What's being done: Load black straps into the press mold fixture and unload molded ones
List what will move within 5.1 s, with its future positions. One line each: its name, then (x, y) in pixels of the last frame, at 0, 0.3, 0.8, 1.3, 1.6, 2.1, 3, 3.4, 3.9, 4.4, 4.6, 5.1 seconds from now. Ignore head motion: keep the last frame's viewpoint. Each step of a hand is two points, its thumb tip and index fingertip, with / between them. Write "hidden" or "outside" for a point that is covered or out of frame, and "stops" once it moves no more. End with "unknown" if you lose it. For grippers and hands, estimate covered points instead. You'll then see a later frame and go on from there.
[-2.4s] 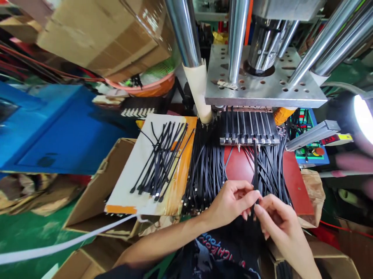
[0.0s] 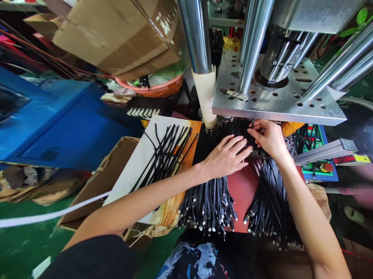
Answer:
pair of black straps: hidden hidden hidden (271, 190) (278, 199) (241, 192) (264, 211) (253, 196) (264, 137) (261, 133) stops
left hand: (246, 163)/(251, 148) (252, 161)/(252, 142) (247, 123)/(247, 120) (215, 175)/(207, 182) (225, 179)/(215, 179) (248, 215)/(240, 222) (266, 207)/(264, 207) (265, 168)/(257, 173) (254, 129)/(254, 123) (258, 162)/(261, 150) (261, 164)/(265, 149) (265, 142)/(263, 125)
right hand: (248, 129)/(250, 126) (261, 143)/(250, 134) (259, 117)/(254, 112) (275, 199)/(277, 201) (280, 200)/(284, 203) (240, 231)/(246, 244) (255, 219)/(251, 223) (243, 210)/(250, 225) (265, 138)/(272, 146) (261, 134)/(264, 133) (263, 132)/(267, 129) (270, 131)/(262, 121)

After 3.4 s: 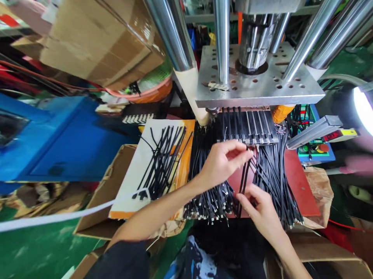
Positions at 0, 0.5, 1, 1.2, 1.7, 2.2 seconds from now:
pair of black straps: (244, 180) (252, 125) (249, 121) (249, 120) (252, 122) (249, 125)
left hand: (253, 153)/(247, 159) (244, 119)/(243, 114) (251, 151)/(253, 139) (254, 152)/(257, 137) (256, 131)/(252, 115) (241, 145)/(241, 141)
right hand: (239, 197)/(248, 209) (253, 126)/(261, 133) (250, 123)/(254, 122) (252, 121)/(256, 118) (260, 120)/(252, 112) (266, 144)/(265, 140)

